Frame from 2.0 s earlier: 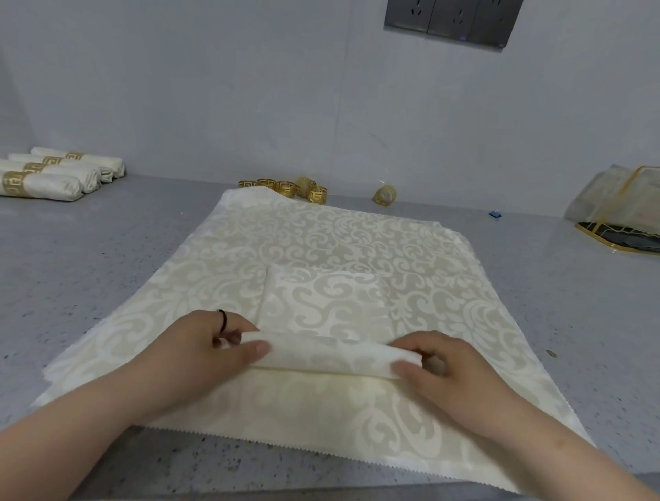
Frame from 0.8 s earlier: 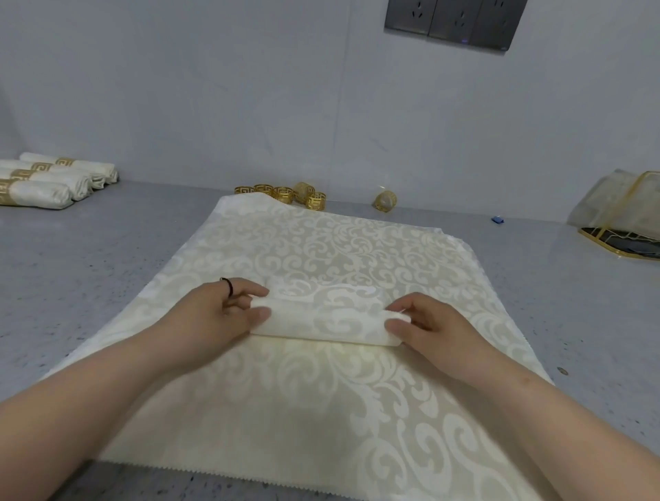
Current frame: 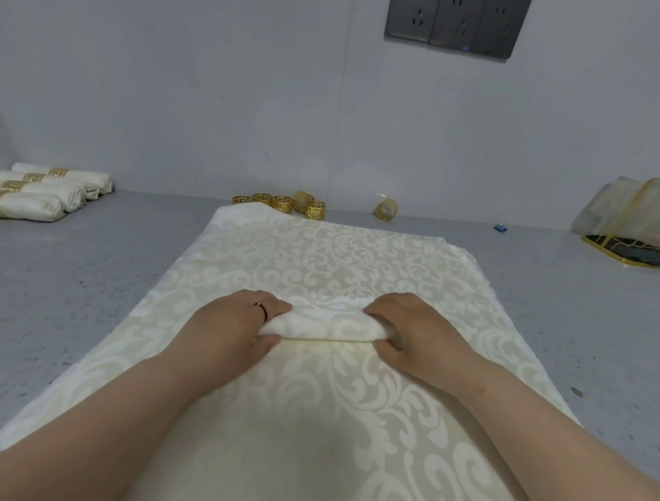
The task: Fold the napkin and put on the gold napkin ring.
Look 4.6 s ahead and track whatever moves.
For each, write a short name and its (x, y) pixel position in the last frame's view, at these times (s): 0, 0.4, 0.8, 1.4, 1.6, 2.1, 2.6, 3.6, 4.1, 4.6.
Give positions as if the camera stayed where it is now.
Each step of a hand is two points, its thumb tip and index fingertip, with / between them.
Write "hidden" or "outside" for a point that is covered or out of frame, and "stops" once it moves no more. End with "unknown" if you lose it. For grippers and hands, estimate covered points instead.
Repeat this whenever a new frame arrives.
cream patterned napkin: (325, 322) (328, 385) (327, 368) (333, 364) (335, 366) (331, 364) (332, 359) (208, 276) (214, 268) (218, 266)
left hand: (297, 318)/(309, 280) (265, 410)/(283, 402) (263, 343)/(271, 345) (356, 392)/(367, 343) (348, 380)/(367, 346) (348, 386)/(365, 345) (382, 375)/(363, 343) (245, 251)/(243, 237) (239, 246)/(236, 237) (240, 252)/(236, 243)
right hand: (371, 333)/(355, 302) (394, 418)/(371, 389) (385, 351)/(377, 362) (370, 350)/(375, 335) (385, 394)/(380, 380) (370, 359)/(356, 341) (370, 362)/(358, 341) (384, 309)/(374, 317) (320, 212)/(317, 203) (322, 207)/(319, 210)

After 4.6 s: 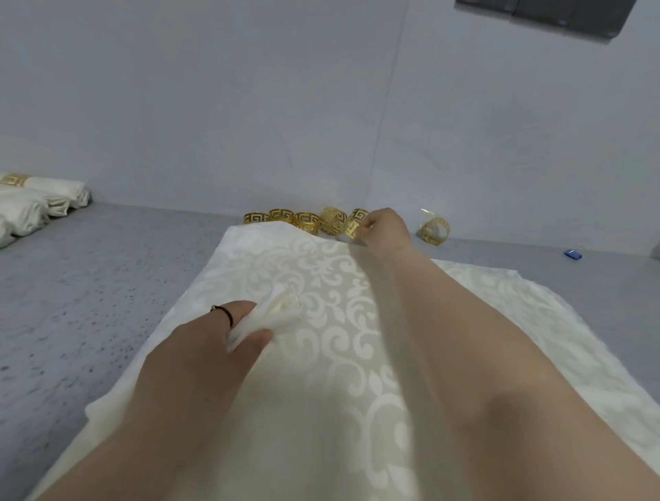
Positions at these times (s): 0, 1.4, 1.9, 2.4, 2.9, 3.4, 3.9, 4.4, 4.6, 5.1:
cream patterned napkin: (229, 336) outside (331, 489) (324, 484) (339, 439) (371, 483) (376, 475) outside outside (95, 450)
gold Greek-key napkin ring: (357, 223) (449, 455) outside outside (328, 462) outside outside outside outside (95, 466)
left hand: (263, 311)/(257, 298) (385, 450)/(468, 465) (380, 475)/(380, 420) outside/(401, 404) (352, 461)/(340, 391) outside/(384, 405) outside/(339, 437) outside/(381, 481) outside/(373, 411) outside/(53, 428)
right hand: (362, 229)/(360, 233) (395, 472)/(423, 385) outside/(389, 433) (394, 442)/(382, 432) (450, 391)/(450, 424) (430, 476)/(406, 437) outside/(409, 434) outside/(349, 418) outside/(372, 433) (117, 483)/(145, 362)

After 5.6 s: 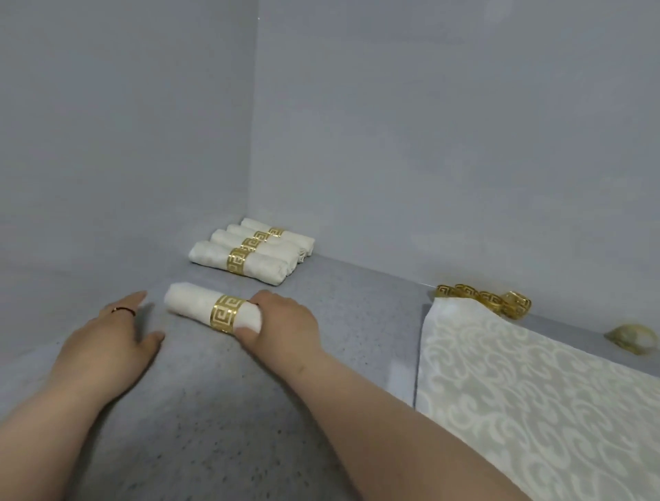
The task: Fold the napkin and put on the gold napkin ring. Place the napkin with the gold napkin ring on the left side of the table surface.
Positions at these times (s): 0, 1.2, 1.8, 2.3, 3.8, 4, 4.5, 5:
cream patterned napkin: (227, 313) (217, 269) (214, 271) (212, 268) (226, 278) stops
gold Greek-key napkin ring: (226, 314) (211, 269) (208, 271) (205, 268) (217, 277) stops
cream patterned napkin: (562, 424) (562, 424) (562, 424) (562, 424) outside outside outside outside
left hand: (163, 331)/(147, 289) (172, 319)/(179, 298) (184, 319)/(185, 295) (183, 319)/(186, 294) unknown
right hand: (233, 321)/(248, 300) (218, 275)/(227, 256) (211, 278)/(224, 255) (211, 276)/(224, 249) unknown

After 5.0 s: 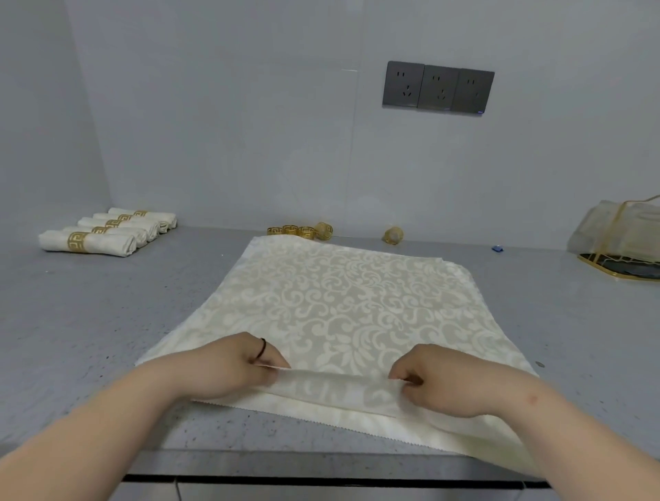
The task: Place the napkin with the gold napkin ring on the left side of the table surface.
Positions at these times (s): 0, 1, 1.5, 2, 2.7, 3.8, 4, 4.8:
cream patterned napkin: (345, 315) (330, 308) (332, 316) (326, 305) (335, 308) (319, 306) stops
left hand: (289, 373)/(299, 386) (220, 306)/(209, 315) (280, 304)/(282, 325) (270, 339)/(286, 305) (299, 343)/(271, 307) (311, 318)/(302, 292) stops
right hand: (398, 380)/(393, 410) (375, 293)/(370, 296) (374, 286)/(370, 289) (290, 330)/(291, 298) (405, 296)/(405, 290) (312, 276)/(318, 282) (337, 262)/(335, 251) (348, 237)/(346, 242)

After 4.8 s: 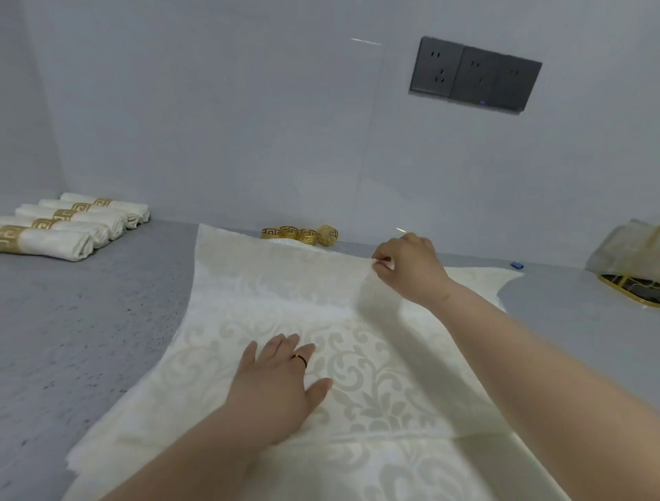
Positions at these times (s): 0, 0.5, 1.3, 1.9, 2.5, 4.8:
cream patterned napkin: (335, 341) (362, 373) (367, 379) (372, 391) (363, 387) (339, 388)
left hand: (329, 367)/(316, 326) (314, 408)/(307, 352) (143, 397)/(214, 372) (281, 386)/(293, 355) (370, 367)/(350, 327) (185, 346)/(182, 360)
right hand: (376, 253)/(371, 257) (394, 378)/(391, 383) (468, 404)/(452, 392) (493, 424)/(473, 429) (474, 434)/(468, 445) (342, 399)/(334, 347)

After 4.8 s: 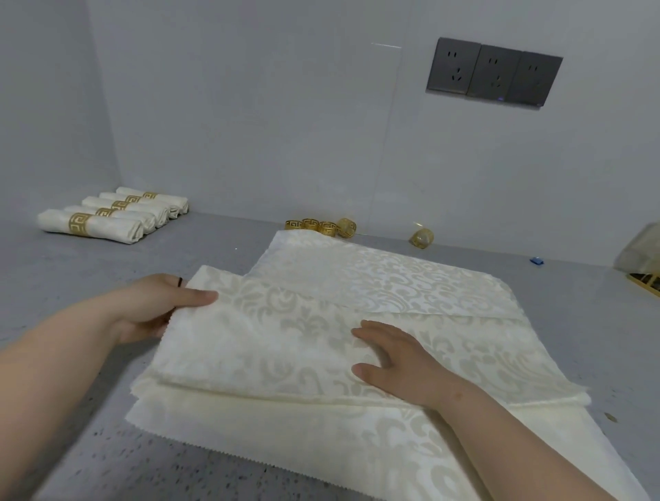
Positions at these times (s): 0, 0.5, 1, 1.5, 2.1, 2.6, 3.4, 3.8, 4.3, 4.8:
cream patterned napkin: (345, 356) (351, 344) (357, 329) (367, 349) (358, 346) (367, 340) (381, 361) (380, 359) (390, 363) (384, 361)
right hand: (346, 363)/(342, 321) (269, 374)/(260, 342) (391, 233)/(355, 263) (405, 315)/(403, 316) (399, 332)/(400, 337) (407, 331)/(408, 342) (453, 341)/(491, 357) (473, 361)/(494, 365) (472, 356)/(485, 365) (360, 368)/(371, 332)

